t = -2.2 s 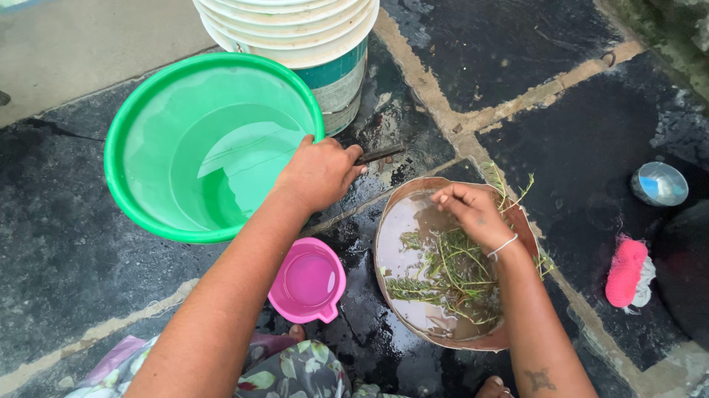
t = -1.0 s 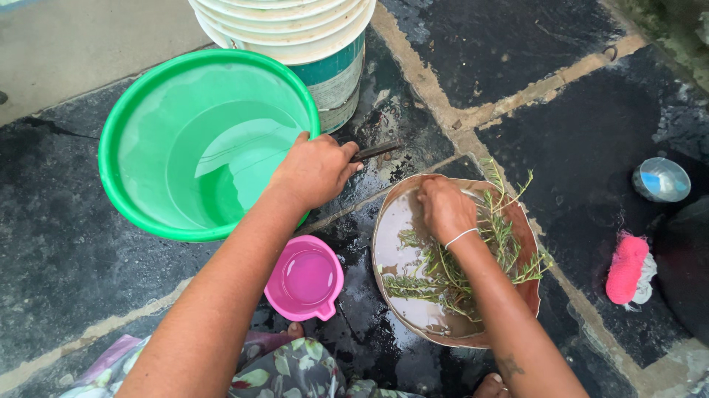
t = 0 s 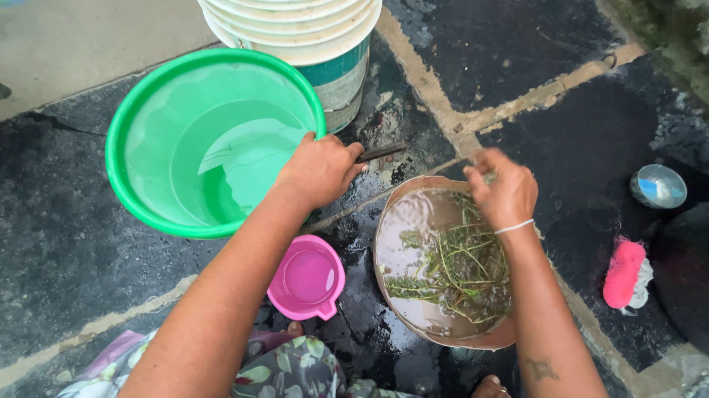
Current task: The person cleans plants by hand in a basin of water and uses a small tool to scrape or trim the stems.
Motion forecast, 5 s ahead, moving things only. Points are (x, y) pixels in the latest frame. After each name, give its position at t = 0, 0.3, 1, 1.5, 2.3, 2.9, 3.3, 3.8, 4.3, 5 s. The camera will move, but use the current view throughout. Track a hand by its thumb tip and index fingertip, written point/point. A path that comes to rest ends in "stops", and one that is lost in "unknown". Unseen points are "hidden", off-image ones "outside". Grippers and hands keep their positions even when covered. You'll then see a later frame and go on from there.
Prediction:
right hand: (471, 173)/(476, 163) (424, 229)/(416, 224) (399, 233)/(397, 228) (411, 227)/(412, 219) (419, 242)/(413, 236) (415, 258)/(407, 254) (415, 257)/(403, 250) (404, 255)/(399, 231) (404, 253)/(395, 242) (416, 251)/(408, 245)

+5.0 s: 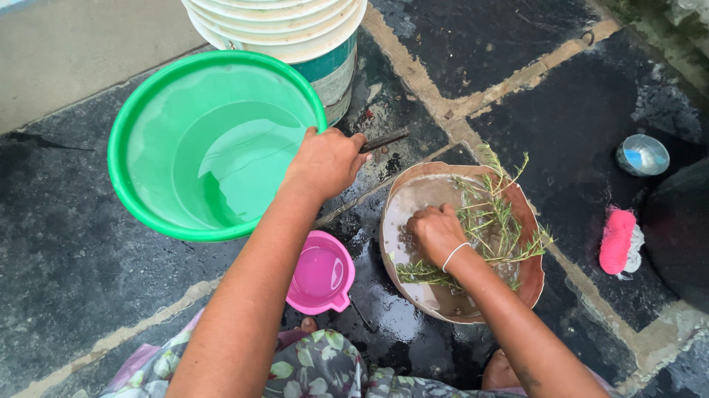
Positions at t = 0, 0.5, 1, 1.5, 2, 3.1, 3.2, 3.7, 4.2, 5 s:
small dark-handled knife: (367, 146) (365, 146) (362, 146) (362, 146) (442, 234) outside (704, 274) (683, 296) outside (641, 260)
bunch of green plant stems: (476, 239) (476, 239) (476, 239) (476, 239) (476, 239) (476, 239) (476, 239) (476, 239) (476, 239) (531, 229)
left hand: (367, 158)/(357, 147) (365, 158)/(356, 147) (362, 158)/(353, 147) (362, 159)/(349, 150) (436, 248)/(429, 227) outside/(459, 384) outside outside/(404, 396) (499, 297)/(494, 280) (509, 268)/(505, 198)
right hand: (423, 237)/(414, 232) (419, 226)/(416, 190) (430, 201)/(428, 195) (482, 185)/(474, 170) (470, 240)/(471, 187) outside outside outside/(706, 287) outside (656, 246)/(641, 253)

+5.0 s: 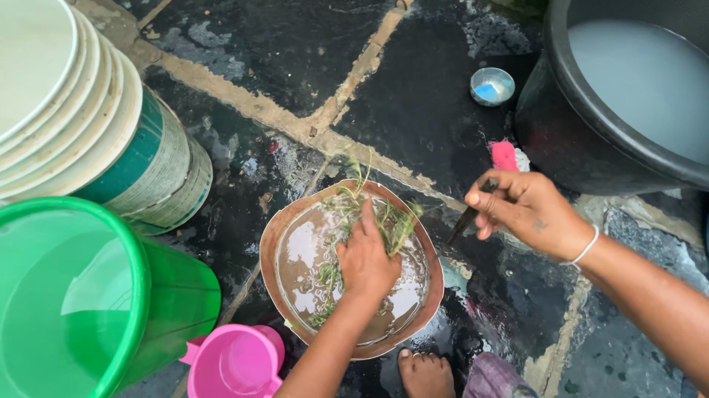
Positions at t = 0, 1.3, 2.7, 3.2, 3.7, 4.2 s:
small dark-handled knife: (470, 213) (393, 189) (429, 174) (302, 188) (139, 221) (132, 231)
bunch of green plant stems: (360, 238) (332, 230) (343, 232) (362, 246) stops
left hand: (395, 260)/(361, 199) (366, 251)/(327, 202) (366, 252)/(333, 198) (314, 196)/(292, 181) (168, 217)/(133, 215) (156, 216)/(127, 225)
right hand: (472, 198)/(470, 206) (394, 201)/(391, 193) (436, 173)/(438, 165) (327, 178)/(316, 166) (356, 184)/(349, 177) (357, 186)/(346, 180)

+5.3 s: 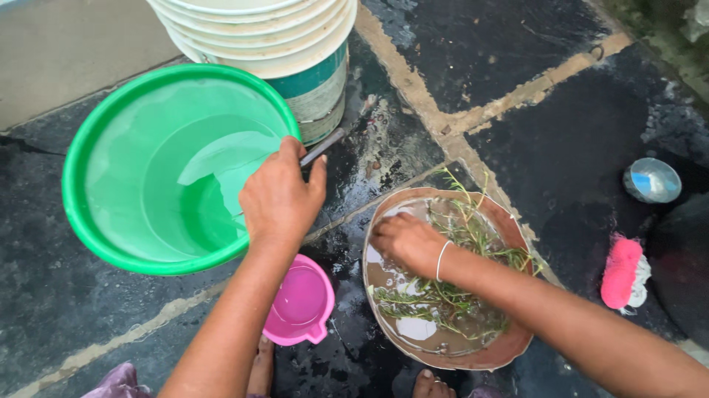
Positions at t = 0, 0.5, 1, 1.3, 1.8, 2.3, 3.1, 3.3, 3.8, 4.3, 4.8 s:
right hand: (390, 252)/(376, 241) (410, 238)/(398, 232) (401, 245)/(392, 239) (404, 222)/(400, 215) (400, 246)/(385, 227) (412, 262)/(384, 259) (392, 259)/(377, 248) (395, 260)/(387, 254) (396, 256)/(387, 253) (399, 251)/(393, 243) (403, 236)/(396, 231)

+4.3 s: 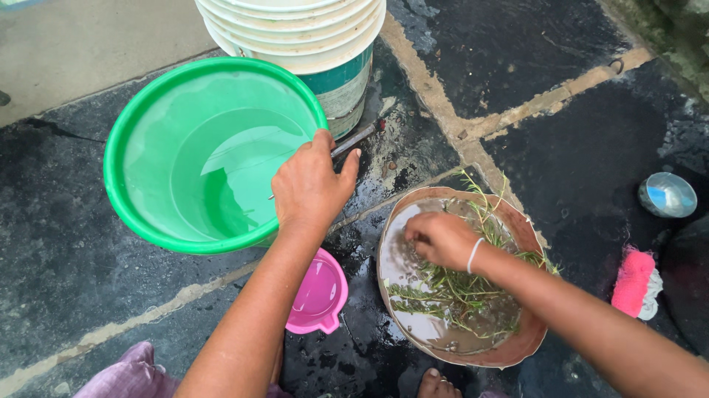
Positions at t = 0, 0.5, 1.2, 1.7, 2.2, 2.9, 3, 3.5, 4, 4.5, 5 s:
right hand: (416, 246)/(412, 238) (423, 231)/(415, 226) (404, 260)/(395, 254) (410, 251)/(407, 242) (412, 259)/(399, 254) (411, 256)/(403, 252) (412, 257)/(404, 251) (411, 256)/(405, 253) (415, 250)/(410, 247) (404, 246)/(398, 245) (408, 254)/(397, 250)

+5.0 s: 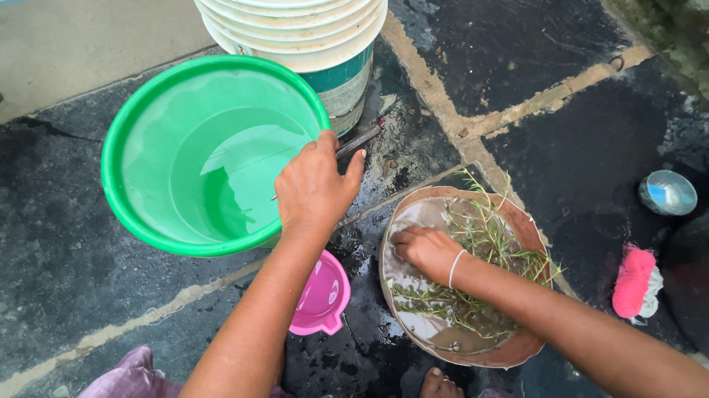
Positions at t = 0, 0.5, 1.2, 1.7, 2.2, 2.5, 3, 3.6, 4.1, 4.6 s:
right hand: (410, 255)/(399, 251) (452, 207)/(434, 191) (417, 256)/(406, 250) (473, 178)/(462, 160) (412, 256)/(404, 245) (415, 258)/(406, 250) (451, 198)/(441, 188) (424, 227)/(424, 220) (449, 189)/(448, 175) (431, 253)/(414, 247)

